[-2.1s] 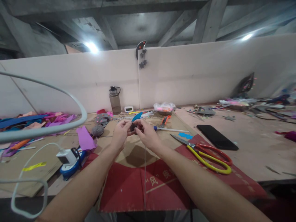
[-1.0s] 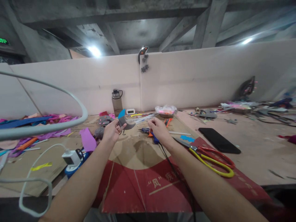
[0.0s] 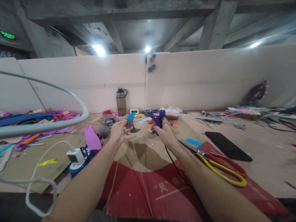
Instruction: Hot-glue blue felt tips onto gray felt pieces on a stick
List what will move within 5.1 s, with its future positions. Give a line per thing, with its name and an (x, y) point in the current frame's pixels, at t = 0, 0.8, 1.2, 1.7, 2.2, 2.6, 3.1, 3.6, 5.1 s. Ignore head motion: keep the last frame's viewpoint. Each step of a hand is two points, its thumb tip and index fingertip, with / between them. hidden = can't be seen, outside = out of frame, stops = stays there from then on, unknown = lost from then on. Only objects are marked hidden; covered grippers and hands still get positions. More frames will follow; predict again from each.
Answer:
gray felt piece with blue tip on a stick: (131, 123) (133, 124) (133, 123) (133, 123) (132, 122) (132, 122) (133, 122) (138, 122) (141, 125)
blue hot glue gun: (157, 117) (148, 122) (148, 122) (148, 122) (150, 121) (151, 121) (154, 121) hidden hidden
left hand: (128, 121)/(127, 121) (132, 120)/(132, 122) (131, 120)/(132, 122) (132, 120)/(131, 122) (130, 120)/(131, 121) (130, 120)/(131, 121) (130, 119)/(130, 121) (136, 122)/(136, 122) (140, 122)/(139, 122)
right hand: (155, 125)/(152, 119) (146, 130)/(144, 124) (146, 130)/(144, 124) (146, 130)/(144, 125) (148, 129)/(147, 126) (149, 128)/(147, 124) (150, 128)/(151, 128) (146, 127)/(149, 129) (146, 128)/(140, 125)

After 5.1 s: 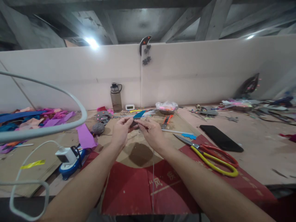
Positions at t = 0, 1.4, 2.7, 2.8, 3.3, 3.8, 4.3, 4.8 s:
gray felt piece with blue tip on a stick: (135, 121) (139, 122) (138, 122) (138, 123) (139, 124) (141, 125) (139, 126) (137, 126)
left hand: (134, 118)/(133, 118) (135, 120)/(133, 120) (135, 119)/(135, 119) (135, 120)/(135, 120) (139, 121)/(137, 121) (143, 126)/(142, 123) (140, 125)/(143, 123) (138, 125)/(138, 125)
right hand: (141, 124)/(134, 121) (145, 118)/(145, 121) (143, 120)/(146, 123) (143, 121)/(145, 123) (142, 121)/(143, 122) (141, 121)/(142, 123) (143, 122)/(140, 123) (140, 126)/(135, 124)

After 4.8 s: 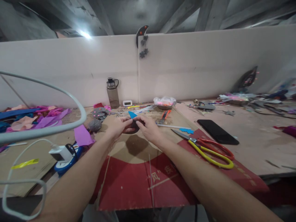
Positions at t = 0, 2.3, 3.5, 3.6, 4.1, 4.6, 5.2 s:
gray felt piece with blue tip on a stick: (134, 122) (123, 115) (124, 116) stops
blue hot glue gun: hidden hidden (144, 109) (142, 111) (140, 113) stops
left hand: (135, 120)/(135, 121) (121, 112)/(119, 113) (124, 114)/(122, 117) stops

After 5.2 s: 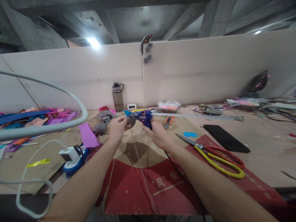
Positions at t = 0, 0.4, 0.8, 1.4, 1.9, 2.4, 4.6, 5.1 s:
gray felt piece with blue tip on a stick: (130, 120) (130, 120) (130, 119) (129, 118) (129, 118) (128, 117) (137, 121) (139, 122)
blue hot glue gun: (146, 117) (146, 117) (147, 116) (148, 116) (149, 115) hidden hidden (149, 127)
left hand: (130, 118)/(129, 119) (129, 117)/(129, 119) (129, 117)/(128, 119) (128, 116)/(127, 118) (127, 116)/(127, 117) (127, 115)/(126, 117) (136, 120)/(136, 119) (137, 120)/(135, 120)

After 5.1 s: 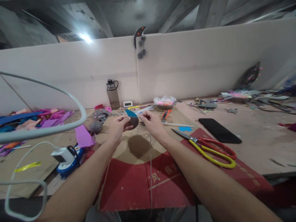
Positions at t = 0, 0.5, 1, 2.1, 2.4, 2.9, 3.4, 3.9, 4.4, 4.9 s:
gray felt piece with blue tip on a stick: (133, 120) (134, 120) (134, 121) (137, 120) (139, 121) (138, 122) (134, 115) (133, 116) (132, 115) (138, 118)
left hand: (131, 118)/(130, 118) (132, 118)/(131, 118) (130, 118)/(130, 117) (135, 118)/(139, 119) (138, 120)/(141, 118) (137, 119)/(137, 118) (131, 118)/(131, 116) (133, 126)/(137, 122) (129, 116)/(130, 114) (133, 119)/(133, 117)
right hand: (141, 116)/(141, 119) (141, 116)/(139, 118) (139, 118)/(140, 119) (137, 118)/(141, 121) (138, 117)/(141, 120) (138, 118)/(140, 121) (139, 118)/(141, 118) (140, 116)/(139, 118) (137, 118)/(139, 112) (140, 118)/(144, 121)

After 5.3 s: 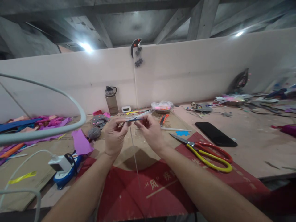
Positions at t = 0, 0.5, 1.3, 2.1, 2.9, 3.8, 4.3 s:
gray felt piece with blue tip on a stick: (133, 120) (120, 117) (118, 117) (121, 117) (120, 117) (119, 116) (123, 117)
blue hot glue gun: hidden (150, 130) (143, 114) (138, 119) (139, 119) (144, 116) hidden
left hand: (128, 122)/(127, 120) (118, 118)/(117, 119) (115, 117)/(114, 118) (118, 118)/(116, 119) (117, 118)/(115, 118) (116, 117)/(114, 118) (120, 120)/(120, 119)
right hand: (136, 122)/(139, 121) (149, 133)/(154, 134) (139, 124)/(138, 117) (135, 127)/(133, 122) (137, 127)/(135, 120) (140, 124)/(140, 121) unknown

